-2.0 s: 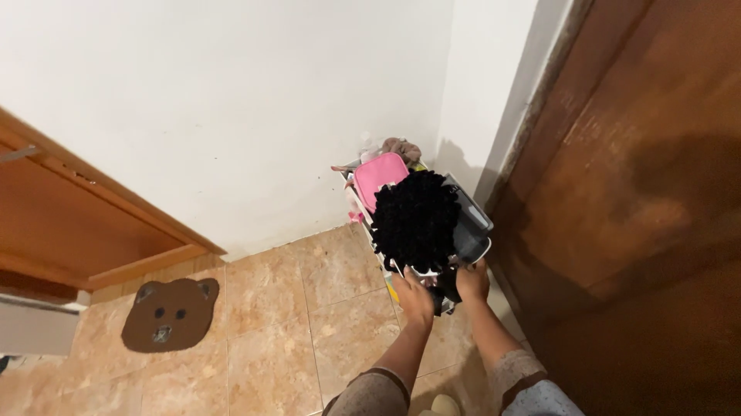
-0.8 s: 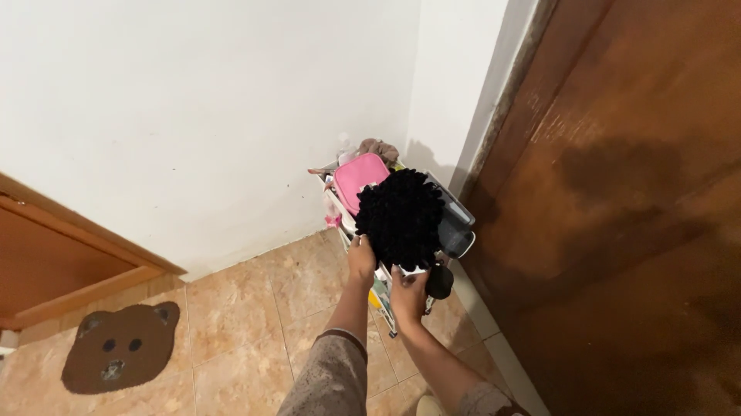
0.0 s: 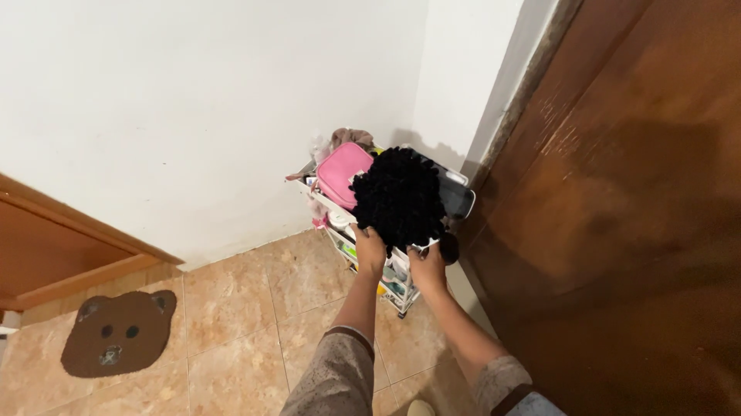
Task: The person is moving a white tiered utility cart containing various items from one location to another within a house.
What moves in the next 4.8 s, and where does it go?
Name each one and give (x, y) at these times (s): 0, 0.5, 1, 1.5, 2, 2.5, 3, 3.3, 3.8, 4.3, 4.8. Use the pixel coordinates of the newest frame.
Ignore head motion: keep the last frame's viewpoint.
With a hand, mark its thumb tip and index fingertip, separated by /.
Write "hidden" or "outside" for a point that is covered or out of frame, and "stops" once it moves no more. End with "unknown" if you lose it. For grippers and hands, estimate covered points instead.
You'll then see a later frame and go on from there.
white tiered cart with pink pouch and black fluffy item: (384, 215) (374, 194) (378, 172) (370, 160) (379, 159) (382, 153) (365, 139) (352, 131) (344, 125) stops
left hand: (372, 228)/(356, 223) (377, 208)/(357, 210) (397, 195)/(387, 193) (389, 187)/(380, 191) (361, 185)/(360, 186) (366, 183)/(362, 180) (356, 171)/(352, 168) (344, 164)/(339, 161) (334, 155)/(335, 153) (334, 157)/(332, 155) (336, 148)/(339, 152)
right hand: (409, 248)/(422, 236) (420, 219)/(428, 200) (433, 190)/(432, 178) (425, 173)/(424, 166) (434, 181)/(434, 169) (433, 176)/(432, 159) (414, 152)/(408, 135) (401, 142)/(395, 126) (392, 135)/(387, 122) stops

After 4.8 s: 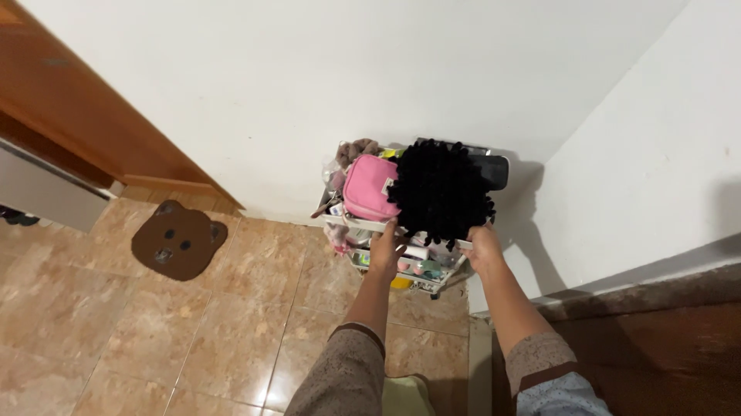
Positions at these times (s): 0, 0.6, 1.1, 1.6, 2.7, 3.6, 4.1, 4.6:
white tiered cart with pink pouch and black fluffy item: (411, 215) (447, 226) (447, 226) (447, 226) hidden hidden hidden hidden
left hand: (392, 221)/(395, 224) (367, 254)/(371, 250) (272, 338)/(281, 325) outside outside outside unknown
right hand: (467, 234)/(470, 211) (491, 230)/(516, 221) (370, 273)/(379, 261) (252, 336)/(260, 336) outside outside outside unknown

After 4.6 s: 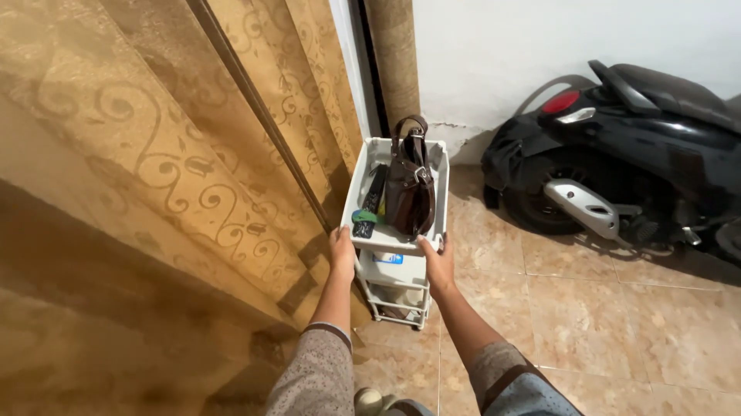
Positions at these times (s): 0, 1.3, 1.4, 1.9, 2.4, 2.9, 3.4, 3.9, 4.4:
white tiered cart with brown handbag: (395, 225) (406, 210) (404, 207) (421, 202) (472, 259) (485, 307) (473, 317) (441, 328) (447, 363)
left hand: (343, 226)/(344, 224) (383, 227)/(386, 206) (382, 225)/(385, 203) (403, 220)/(406, 200) (451, 277)/(446, 249) (466, 318)/(455, 275) (455, 318)/(460, 288) (424, 278)/(422, 269) (432, 282)/(427, 250)
right hand: (421, 239)/(440, 230) (461, 235)/(470, 216) (461, 233)/(469, 213) (489, 227)/(498, 207) (542, 297)/(555, 279) (562, 346)/(566, 340) (563, 371)/(564, 362) (506, 397)/(519, 392) outside

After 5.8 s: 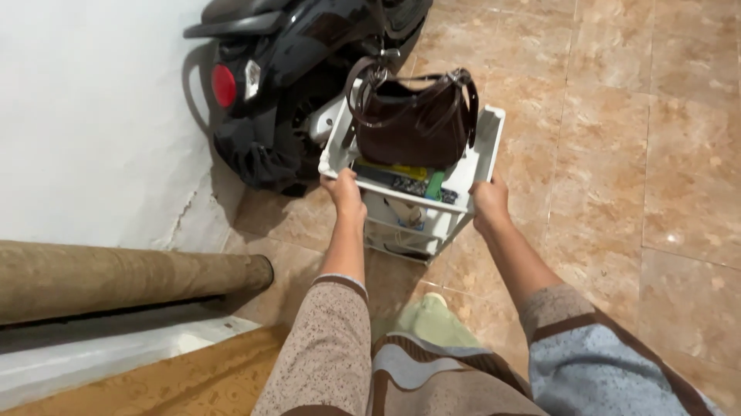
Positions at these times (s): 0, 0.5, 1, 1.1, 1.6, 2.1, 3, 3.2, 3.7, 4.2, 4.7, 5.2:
white tiered cart with brown handbag: (411, 173) (416, 137) (421, 109) (423, 102) (424, 94) (421, 96) (420, 109) (423, 104) (428, 89) (437, 50) (448, 6) outside
left hand: (352, 174)/(331, 165) (361, 135)/(341, 127) (368, 109)/(350, 106) (369, 102)/(349, 96) (375, 85)/(358, 80) (374, 79)/(355, 77) (380, 101)/(358, 105) (382, 96)/(362, 98) (384, 96)/(367, 93) (393, 64)/(376, 62) (407, 14)/(391, 13) outside
right hand: (473, 188)/(474, 163) (476, 148)/(477, 123) (481, 123)/(483, 100) (481, 117)/(484, 94) (481, 109)/(485, 86) (478, 113)/(484, 95) (454, 131)/(454, 128) (457, 127)/(456, 127) (462, 119)/(461, 118) (470, 77)/(466, 77) (476, 31)/(474, 33) (480, 5)/(480, 9)

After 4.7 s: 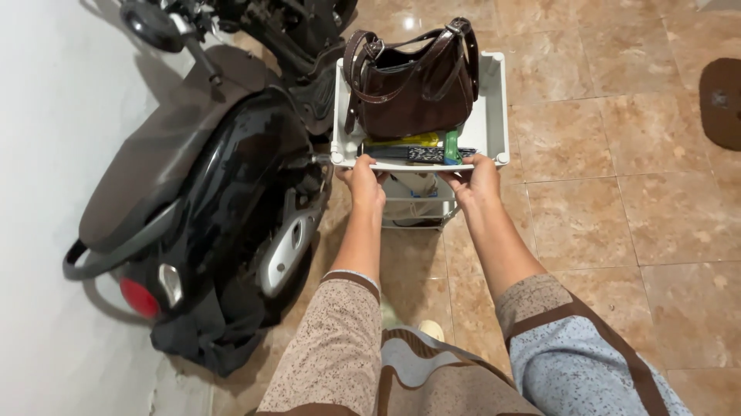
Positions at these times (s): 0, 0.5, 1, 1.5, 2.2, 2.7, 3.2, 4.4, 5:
white tiered cart with brown handbag: (419, 134) (408, 96) (412, 55) (419, 15) outside outside outside outside outside
left hand: (371, 159)/(346, 155) (365, 108)/(344, 111) (373, 65)/(347, 82) (385, 35)/(364, 43) outside outside outside outside outside
right hand: (469, 159)/(463, 155) (450, 111)/(447, 110) (452, 67)/(447, 67) (457, 28)/(454, 30) outside outside outside outside outside

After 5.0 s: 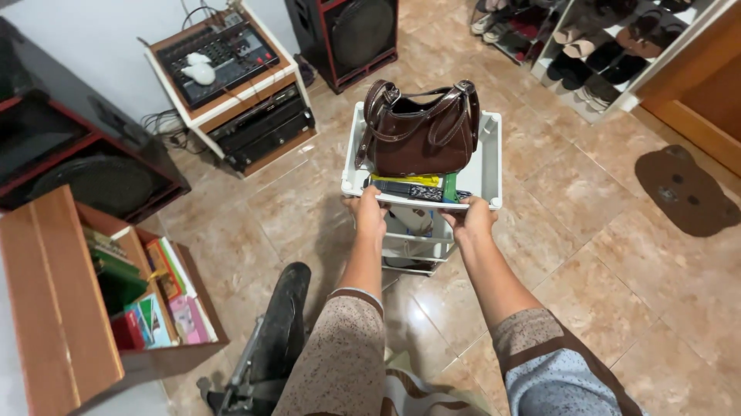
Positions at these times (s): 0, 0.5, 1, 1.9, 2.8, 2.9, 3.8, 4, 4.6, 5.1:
white tiered cart with brown handbag: (420, 180) (437, 138) (441, 94) (455, 46) (457, 45) (456, 42) (444, 47) (438, 48) (448, 46) (461, 46)
left hand: (377, 191)/(356, 185) (395, 140)/(375, 136) (401, 84)/(376, 89) (424, 28)/(399, 37) (426, 27)/(415, 30) (424, 25)/(414, 29) (413, 32)/(394, 38) (408, 29)/(393, 35) (427, 20)/(425, 19) (447, 18)/(449, 14)
right hand: (465, 201)/(473, 197) (479, 159)/(483, 160) (478, 106)/(479, 108) (480, 60)/(490, 77) (480, 63)/(492, 82) (478, 61)/(491, 80) (457, 74)/(456, 78) (447, 78)/(448, 82) (435, 76)/(447, 93) (443, 62)/(453, 88)

